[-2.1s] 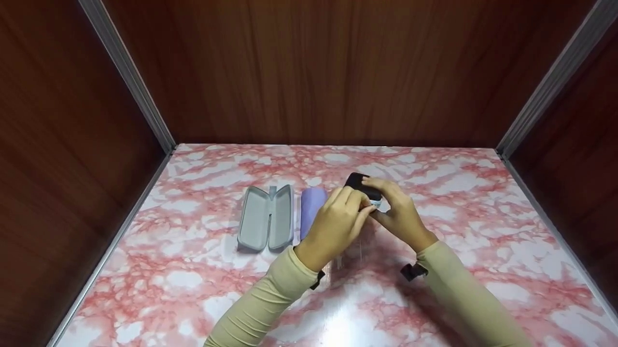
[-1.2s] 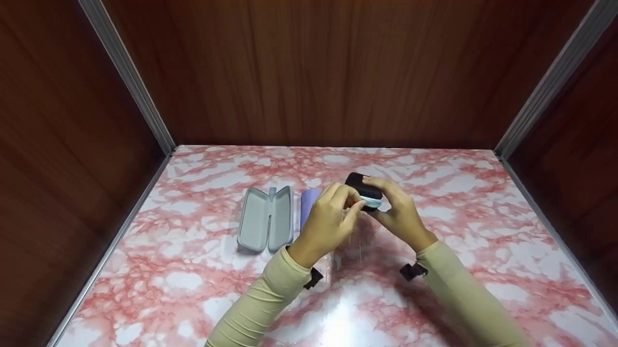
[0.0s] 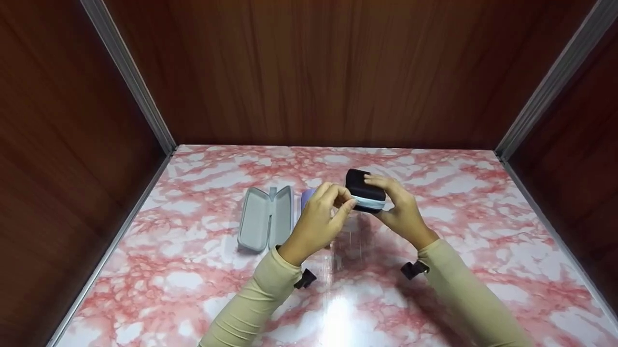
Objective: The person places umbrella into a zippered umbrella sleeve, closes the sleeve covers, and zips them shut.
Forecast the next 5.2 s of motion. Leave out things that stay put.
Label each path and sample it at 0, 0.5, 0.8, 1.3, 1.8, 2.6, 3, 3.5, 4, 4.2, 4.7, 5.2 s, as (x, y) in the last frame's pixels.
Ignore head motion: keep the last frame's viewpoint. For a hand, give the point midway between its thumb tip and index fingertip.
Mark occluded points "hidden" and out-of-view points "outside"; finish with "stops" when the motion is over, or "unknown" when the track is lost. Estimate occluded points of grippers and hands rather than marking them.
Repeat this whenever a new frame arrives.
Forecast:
black zippered umbrella case with light blue zipper: (366, 191) (365, 192) (365, 193) (365, 193) (367, 193) (363, 198) (362, 199) (359, 198) stops
left hand: (358, 198) (353, 200) (351, 199) (349, 198) (349, 197) (345, 195) (345, 192) (340, 190) stops

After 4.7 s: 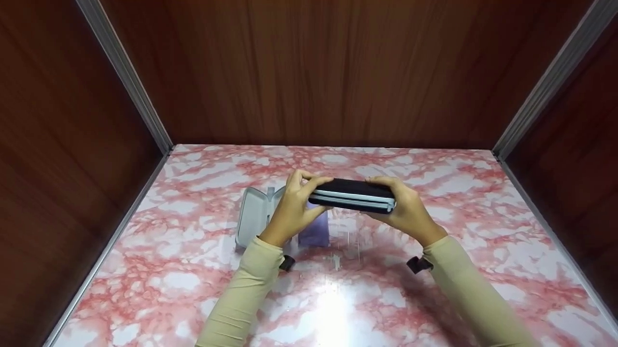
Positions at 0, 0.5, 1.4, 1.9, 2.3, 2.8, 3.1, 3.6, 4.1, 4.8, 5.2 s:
left hand: (337, 190) (338, 190) (381, 208) (384, 206) (383, 209) (378, 206) (379, 205) (379, 205) (378, 202) (368, 199) (369, 199)

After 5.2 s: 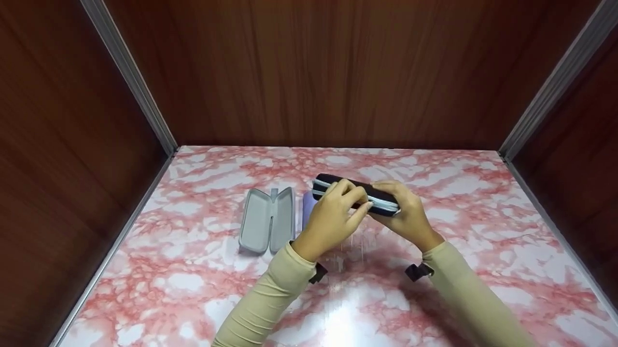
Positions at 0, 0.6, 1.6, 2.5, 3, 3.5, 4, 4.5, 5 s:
left hand: (373, 201) (364, 199) (354, 197) (353, 191) (346, 189) (343, 190) (341, 189) (337, 188) (332, 187)

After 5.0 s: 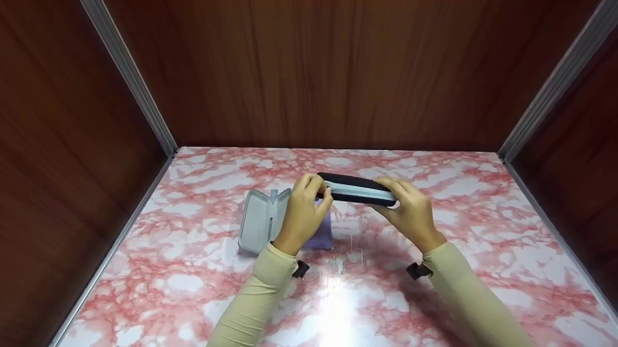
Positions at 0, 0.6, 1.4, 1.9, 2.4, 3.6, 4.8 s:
left hand: (332, 188) (328, 189) (324, 188) (320, 189) (317, 189) (312, 189) (338, 190)

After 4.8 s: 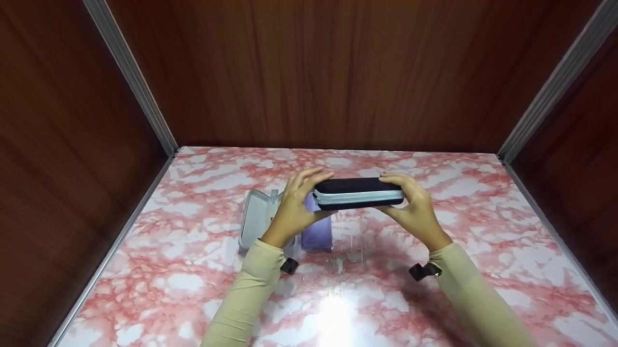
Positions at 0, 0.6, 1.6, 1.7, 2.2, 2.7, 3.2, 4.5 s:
black zippered umbrella case with light blue zipper: (358, 194) (356, 196) (346, 203) (349, 203) (351, 202) (353, 200) (354, 199) (357, 196)
left hand: (339, 190) (342, 195) (356, 203) (358, 202) (361, 201) (365, 204) (378, 208) (365, 200)
right hand: (383, 191) (380, 192) (362, 200) (361, 199) (360, 199) (362, 198) (361, 195) (363, 192)

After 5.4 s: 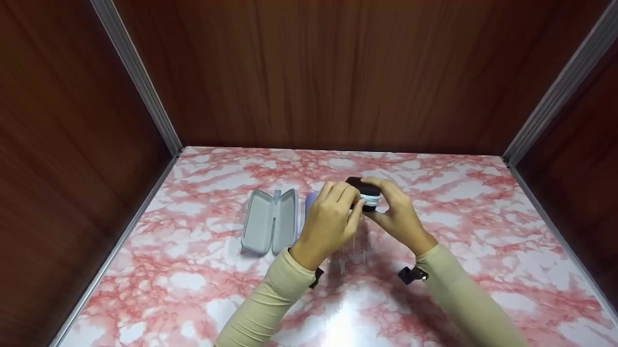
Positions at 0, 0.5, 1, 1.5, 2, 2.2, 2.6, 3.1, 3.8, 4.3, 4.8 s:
left hand: (364, 197) (358, 197) (356, 195) (355, 194) (347, 191) (348, 191) (345, 191) (343, 191) (343, 191) (341, 191) (335, 183)

